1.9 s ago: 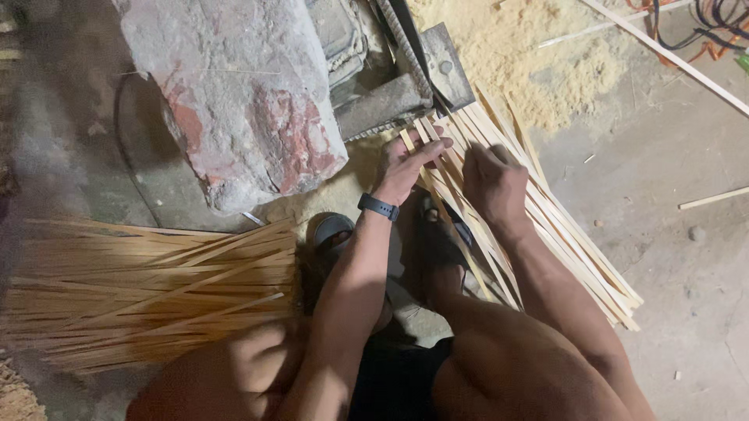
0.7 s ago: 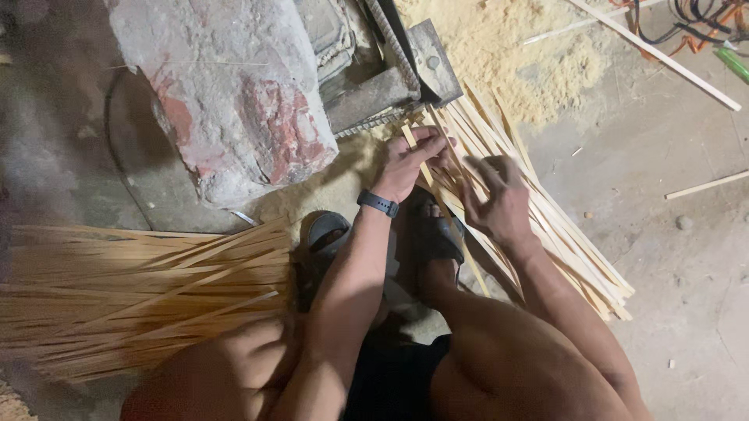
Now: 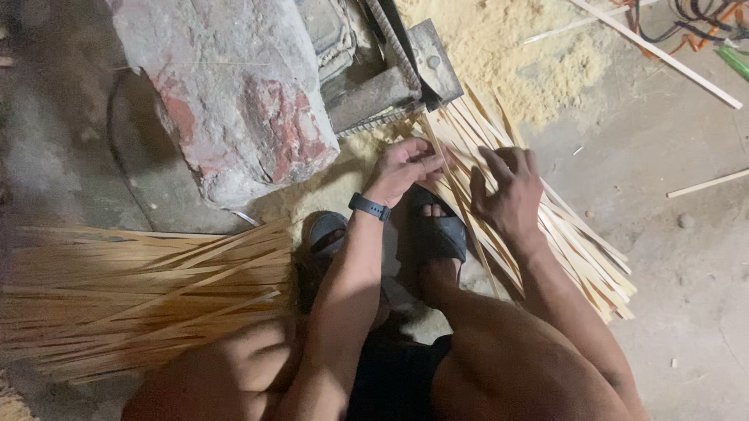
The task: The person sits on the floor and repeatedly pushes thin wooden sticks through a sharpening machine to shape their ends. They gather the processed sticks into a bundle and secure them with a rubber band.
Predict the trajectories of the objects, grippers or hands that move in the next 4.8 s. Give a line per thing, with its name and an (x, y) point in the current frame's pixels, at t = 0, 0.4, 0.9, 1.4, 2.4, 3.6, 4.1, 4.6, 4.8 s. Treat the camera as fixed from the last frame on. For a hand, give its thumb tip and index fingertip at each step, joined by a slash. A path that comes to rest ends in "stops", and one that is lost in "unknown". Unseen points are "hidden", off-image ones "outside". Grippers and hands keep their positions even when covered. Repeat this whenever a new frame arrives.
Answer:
loose pile of pale wooden sticks: (538, 213) (538, 213) (538, 213) (509, 218) (509, 235) (744, 289) (732, 282) stops
thin wooden stick: (460, 205) (492, 186) (538, 156) (487, 189) hidden hidden hidden hidden hidden
left hand: (441, 161)/(442, 152) (435, 143)/(436, 138) (421, 165)/(416, 162) (442, 176)/(436, 183) (505, 189)/(488, 181) (692, 208)/(658, 212) (616, 300)/(602, 295) (680, 331)/(673, 312) (731, 268)/(742, 230)
right hand: (473, 167)/(473, 158) (451, 151)/(453, 151) (481, 173)/(492, 157) (485, 220)/(516, 194) (481, 262)/(475, 234) (654, 274)/(733, 248) unknown

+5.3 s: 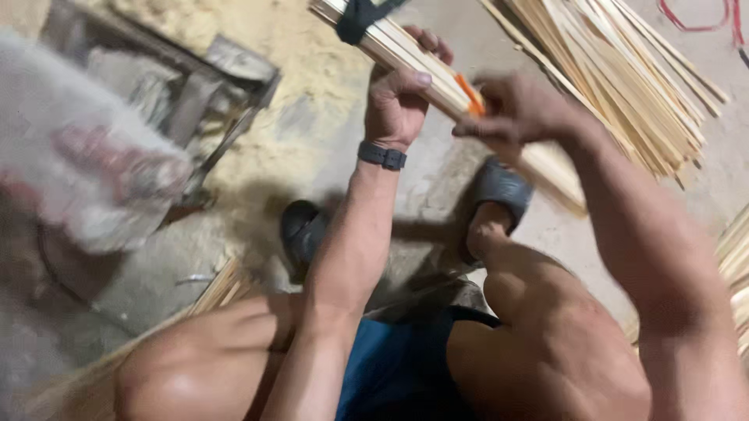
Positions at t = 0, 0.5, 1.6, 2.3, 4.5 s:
tight bundle of wooden sticks: (451, 91) (371, 140) (356, 130) (363, 125) (378, 110)
black strap: (360, 16) (301, 68) (291, 50) (298, 53) hidden
orange tie band: (470, 96) (390, 169) (378, 163) (384, 161) (388, 129)
left hand: (424, 83)/(421, 42) (343, 119)/(358, 89) (298, 81)/(348, 80) (324, 98)/(354, 87) (389, 74)/(385, 76)
right hand: (454, 134)/(470, 97) (350, 77)/(346, 50) (343, 75)/(342, 58) (346, 68)/(337, 52) (429, 59)/(432, 40)

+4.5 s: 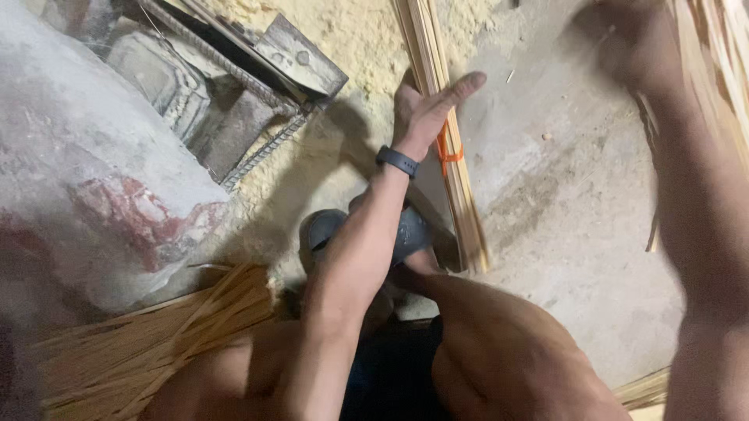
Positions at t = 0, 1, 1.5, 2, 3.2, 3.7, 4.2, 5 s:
tight bundle of wooden sticks: (445, 129) (455, 129) (456, 125) (447, 135) (486, 111) (480, 100) (452, 172) (415, 189)
orange tie band: (451, 154) (468, 153) (470, 144) (462, 153) (492, 134) (659, 95) hidden hidden
left hand: (472, 95)/(462, 87) (464, 83)/(469, 79) (461, 54)/(463, 64) (461, 67)/(462, 70) (464, 30)/(467, 46) outside (456, 127)/(449, 125) (365, 136)/(369, 127)
right hand: (528, 91)/(538, 65) (516, 64)/(511, 81) (508, 122)/(509, 113) (487, 141)/(492, 139) (507, 262)/(510, 260) (702, 131)/(698, 117) (640, 5)/outside (402, 162)/(405, 154)

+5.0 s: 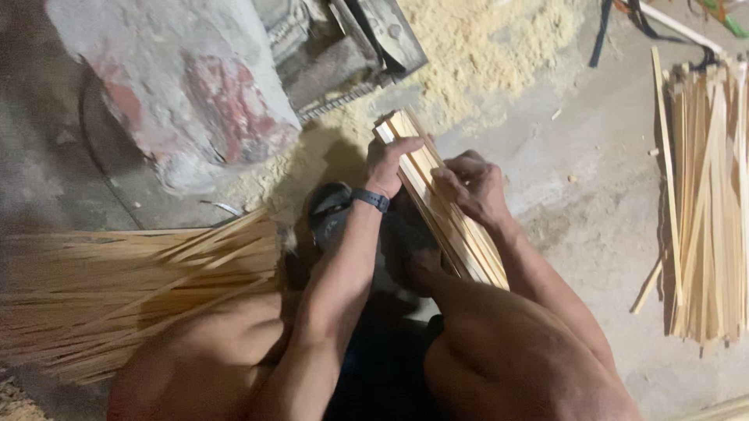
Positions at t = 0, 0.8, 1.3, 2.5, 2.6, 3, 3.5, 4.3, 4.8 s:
tight bundle of wooden sticks: (442, 201) (428, 192) (436, 193) stops
thin wooden stick: hidden (458, 171) (485, 175) (507, 149) stops
left hand: (412, 139)/(416, 134) (393, 123)/(404, 116) (410, 127)/(415, 123) (408, 138)/(412, 129) (403, 131)/(405, 125) (412, 130)/(422, 126) (398, 128)/(407, 124) (402, 127)/(414, 119) (402, 131)/(407, 118)
right hand: (440, 173)/(443, 167) (408, 101)/(411, 107) (437, 135)/(434, 129) (433, 139)/(430, 133) (424, 124)/(422, 119) (454, 151)/(453, 130) (410, 115)/(409, 99) (421, 121)/(416, 116) (416, 110)/(414, 103)

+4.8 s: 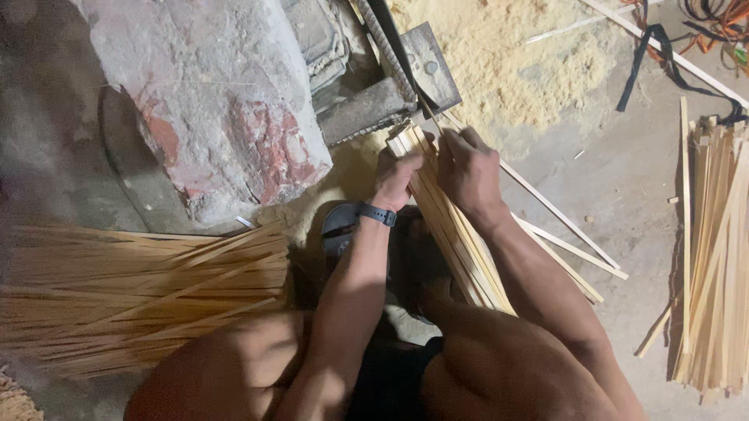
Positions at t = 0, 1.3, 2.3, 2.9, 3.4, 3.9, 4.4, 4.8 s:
left hand: (422, 156)/(428, 142) (435, 155)/(442, 149) (428, 157)/(428, 148) (429, 155)/(425, 150) (434, 154)/(437, 143) (422, 153)/(420, 146) (431, 157)/(434, 149) (428, 155)/(425, 146)
right hand: (443, 143)/(441, 136) (465, 182)/(460, 175) (445, 142)/(441, 133) (460, 172)/(458, 168) (470, 181)/(477, 161) (438, 141)/(438, 139) (458, 156)/(455, 150) (472, 183)/(475, 162)

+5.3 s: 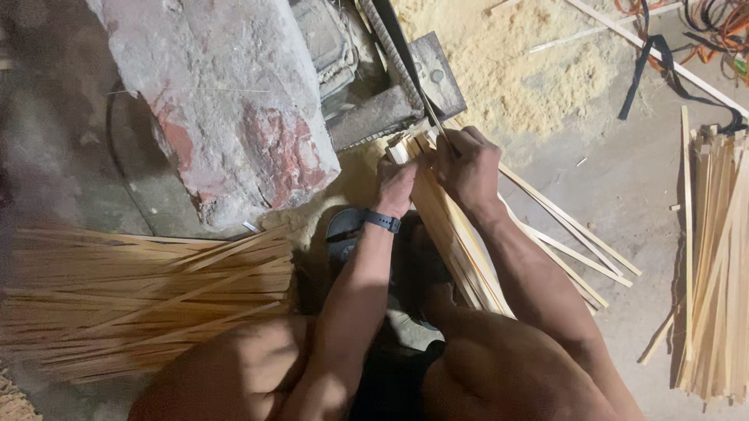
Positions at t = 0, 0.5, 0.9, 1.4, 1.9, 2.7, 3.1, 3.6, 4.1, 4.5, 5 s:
left hand: (426, 158)/(427, 153) (437, 158)/(434, 148) (431, 157)/(426, 154) (424, 162)/(417, 175) (437, 158)/(437, 153) (433, 160)/(433, 153) (440, 154)/(440, 148) (437, 160)/(442, 155) stops
right hand: (444, 142)/(442, 142) (464, 179)/(462, 172) (454, 153)/(452, 153) (441, 150)/(447, 152) (463, 169)/(460, 161) (456, 146)/(451, 140) (471, 193)/(472, 175) (461, 162)/(457, 165) (444, 149)/(448, 160) (464, 191)/(460, 189) (475, 173)/(471, 164)

